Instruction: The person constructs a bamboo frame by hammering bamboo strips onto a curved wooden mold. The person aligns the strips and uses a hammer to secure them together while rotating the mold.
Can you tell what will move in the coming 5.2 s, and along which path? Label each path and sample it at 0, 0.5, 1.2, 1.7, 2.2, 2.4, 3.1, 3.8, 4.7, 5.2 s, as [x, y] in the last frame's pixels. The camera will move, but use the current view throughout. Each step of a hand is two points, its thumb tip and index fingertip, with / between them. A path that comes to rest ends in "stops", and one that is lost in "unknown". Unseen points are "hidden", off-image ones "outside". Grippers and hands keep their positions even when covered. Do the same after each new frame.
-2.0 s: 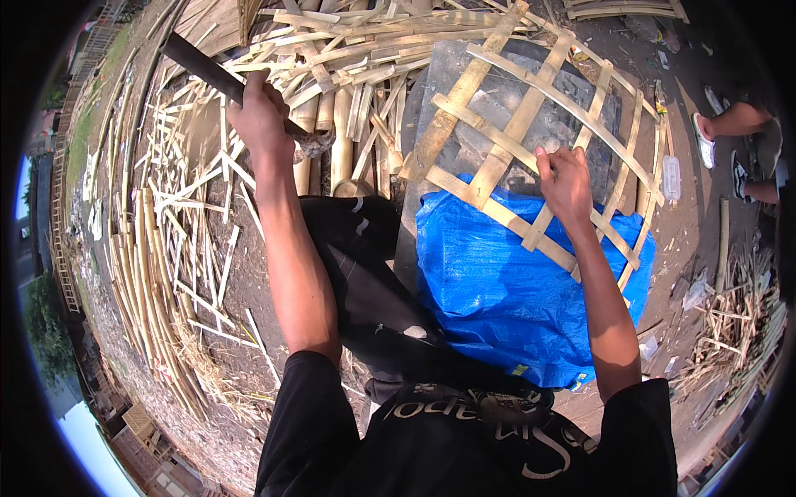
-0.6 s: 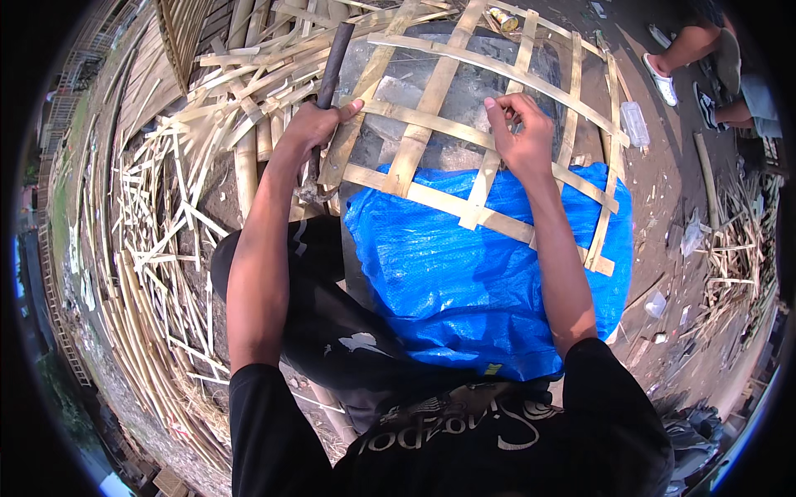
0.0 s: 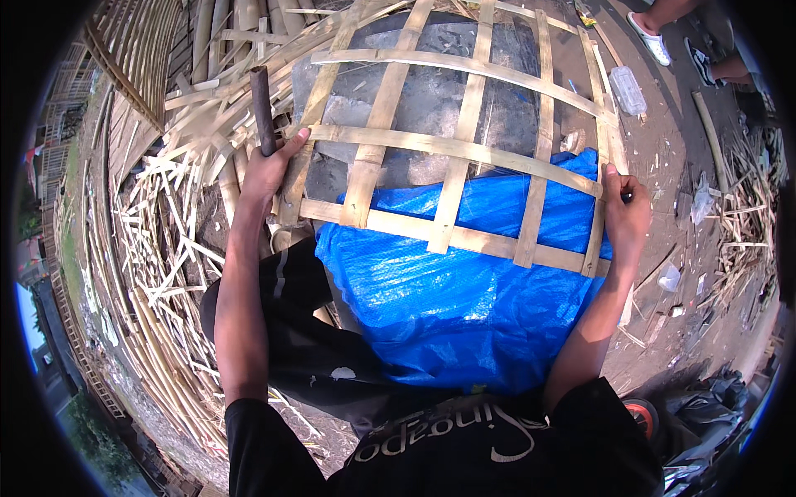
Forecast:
claw hammer with dark handle: [269, 152] [259, 174] [260, 180] [301, 160] [303, 150] [296, 138] [278, 134] [292, 123] [297, 125] [288, 96]
bamboo lattice frame: [463, 130] [463, 154] [441, 151] [462, 124] [469, 111] [467, 111] [457, 103] [463, 93] [489, 96] [496, 109]
left hand: [303, 128]/[295, 154] [294, 148]/[289, 173] [302, 150]/[301, 171] [317, 148]/[315, 156] [319, 142]/[314, 155] [317, 132]/[310, 150] [298, 117]/[297, 146] [311, 116]/[307, 134] [308, 125]/[305, 135] [310, 85]/[301, 113]
right hand: [607, 170]/[617, 184] [593, 178]/[607, 168] [487, 156]/[486, 157] [479, 156]/[485, 156] [503, 140]/[503, 130] [515, 128]/[528, 130] [530, 110]/[540, 114] [522, 117]/[531, 121] [631, 125]/[631, 132] [644, 187]/[640, 192]

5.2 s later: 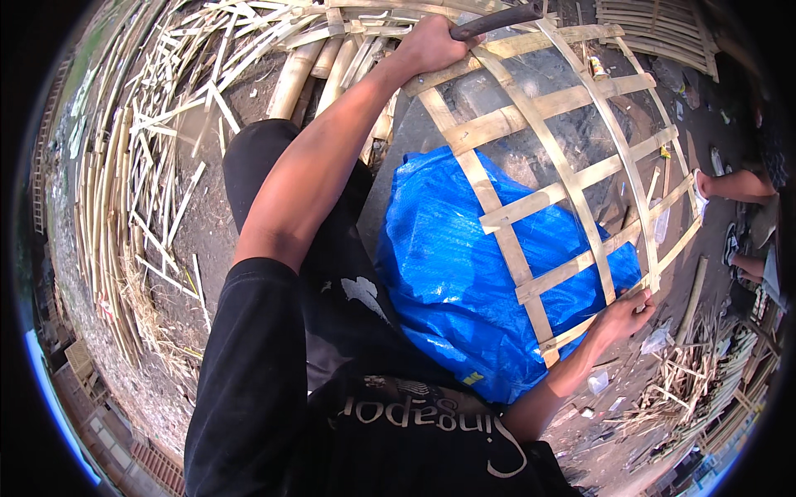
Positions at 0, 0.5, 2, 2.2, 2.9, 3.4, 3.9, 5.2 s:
claw hammer with dark handle: [456, 34] [448, 42] [450, 33] [438, 33] [452, 41] [457, 42] [463, 49] [466, 43]
bamboo lattice frame: [575, 168] [568, 167] [569, 170] [566, 164] [571, 163] [569, 166] [564, 170] [552, 164]
left hand: [485, 42]/[450, 54] [485, 53]/[449, 65] [484, 45]/[459, 51] [474, 48]/[456, 50] [484, 54]/[461, 60] [492, 51]/[464, 62] [492, 55]/[474, 61] [463, 48]/[472, 52]
right hand: [650, 291]/[642, 293] [648, 294]/[633, 298] [609, 288]/[604, 290] [613, 294]/[604, 297] [622, 294]/[620, 299] [638, 199]/[636, 201] [509, 47]/[515, 48] [508, 42]/[510, 39]

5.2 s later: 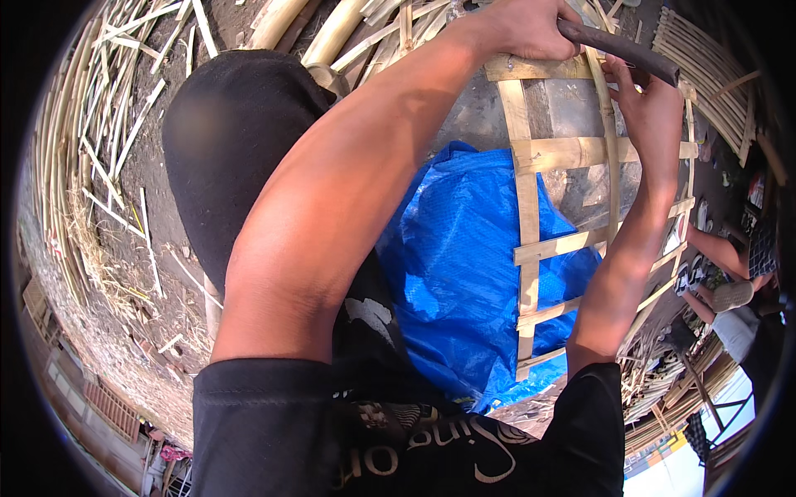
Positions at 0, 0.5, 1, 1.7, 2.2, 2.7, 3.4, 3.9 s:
claw hammer with dark handle: [570, 31] [572, 27] [568, 27] [556, 15] hidden outside outside outside
right hand: [613, 56]/[612, 51] [612, 54]/[610, 50] [603, 53]/[605, 51] [587, 56]/[591, 55] [582, 55]/[586, 54] [580, 53]/[582, 50] [584, 55]/[585, 56] [583, 55]/[586, 58]

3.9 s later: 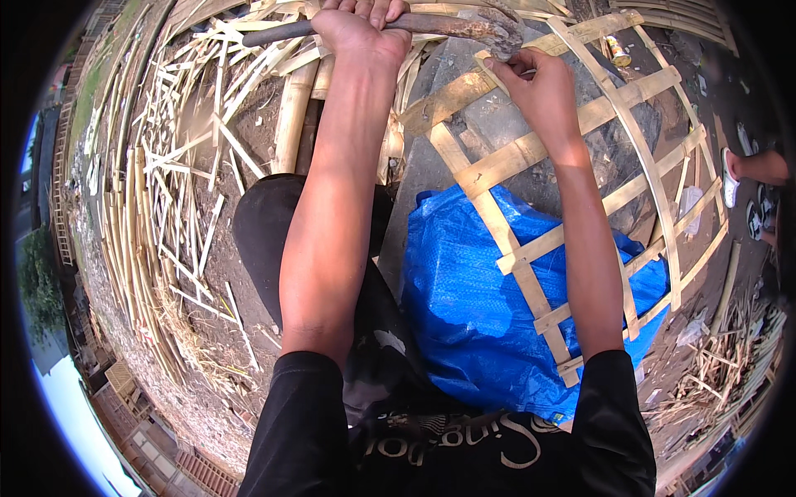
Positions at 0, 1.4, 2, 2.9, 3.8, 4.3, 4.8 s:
claw hammer with dark handle: [396, 22] [390, 23] [391, 8] [667, 83] [668, 111] [573, 147] [610, 146]
bamboo lattice frame: [582, 184] [575, 186] [577, 188] [584, 187] [597, 185] [588, 179] [564, 176]
left hand: outside/[339, 2] outside/[337, 2] outside [634, 95]/[613, 78] [464, 87]/[441, 87] [467, 83]/[447, 86] [527, 128]/[534, 103]

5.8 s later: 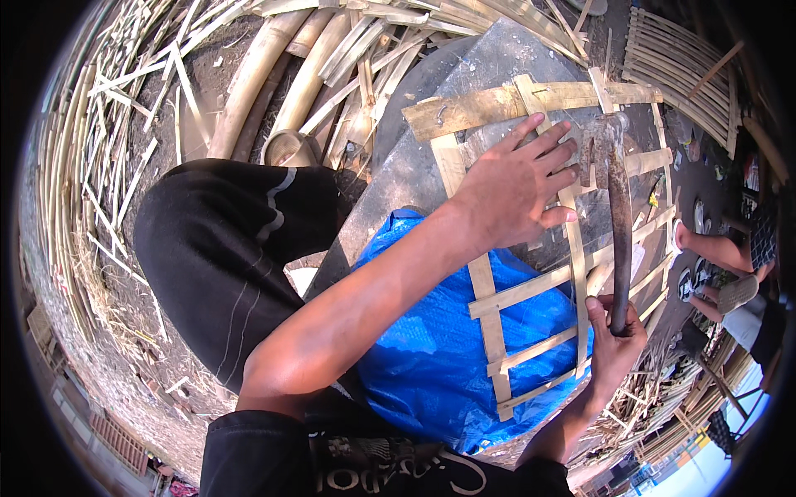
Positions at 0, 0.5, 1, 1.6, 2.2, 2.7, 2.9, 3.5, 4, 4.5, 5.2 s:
claw hammer with dark handle: [619, 217] [598, 187] [593, 183] [605, 192] [600, 197] [622, 171] [634, 162] [614, 172] [601, 180] [617, 147] [616, 165]
left hand: [572, 216]/[579, 166] [568, 214]/[565, 154] [568, 222]/[563, 158] [559, 215]/[568, 155] [568, 221]/[564, 157] [573, 224]/[579, 172] [563, 223]/[583, 193] [558, 223]/[578, 193] [539, 204]/[576, 196] [538, 204]/[584, 197] [531, 202]/[581, 190]
right hand: [593, 301]/[602, 305] [592, 279]/[573, 311] [582, 273]/[561, 302] [575, 285]/[544, 307] [566, 288]/[538, 318] [631, 248]/[627, 269] [637, 242]/[626, 264] [615, 250]/[604, 278] [620, 239]/[627, 253] [638, 202]/[644, 210] [617, 237]/[604, 257]

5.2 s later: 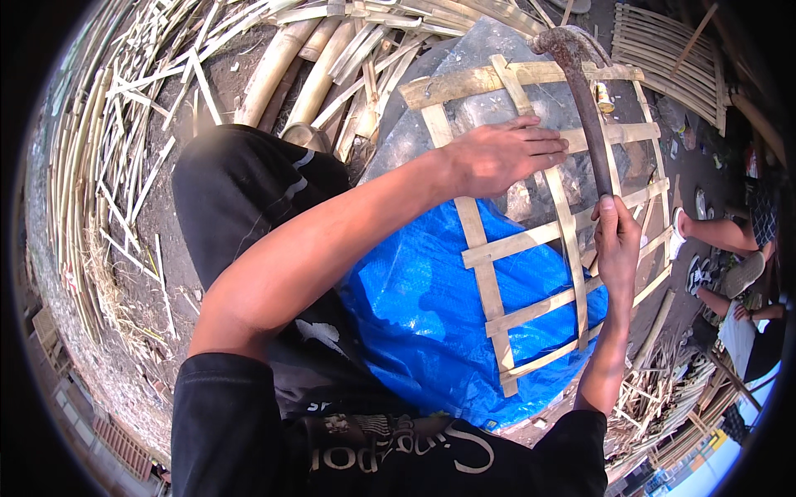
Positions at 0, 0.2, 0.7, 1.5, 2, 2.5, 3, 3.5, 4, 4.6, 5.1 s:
claw hammer with dark handle: [593, 130] [578, 129] [568, 125] [581, 141] [656, 143] [598, 139] [559, 141] [577, 140] [602, 172] [595, 196] [592, 187]
bamboo lattice frame: [560, 199] [560, 199] [560, 199] [560, 199] [560, 199] [560, 199] [560, 199] [560, 199] [562, 211] [559, 226] [555, 225]
left hand: [519, 169]/[563, 154] [530, 166]/[563, 155] [528, 163]/[562, 152] [524, 163]/[566, 152] [526, 165]/[565, 155] [523, 165]/[565, 154] [526, 164]/[564, 151] [530, 170]/[560, 157] [482, 69]/[455, 64] [485, 80]/[461, 86] [538, 149]/[538, 107]
right hand: [603, 195]/[595, 218] [587, 202]/[571, 241] [578, 201]/[560, 243] [577, 210]/[552, 251] [603, 226]/[572, 252] [577, 223]/[553, 254] [565, 211]/[549, 251] [573, 215]/[552, 256] [579, 219]/[575, 249] [576, 249]/[574, 281] [582, 237]/[584, 268]

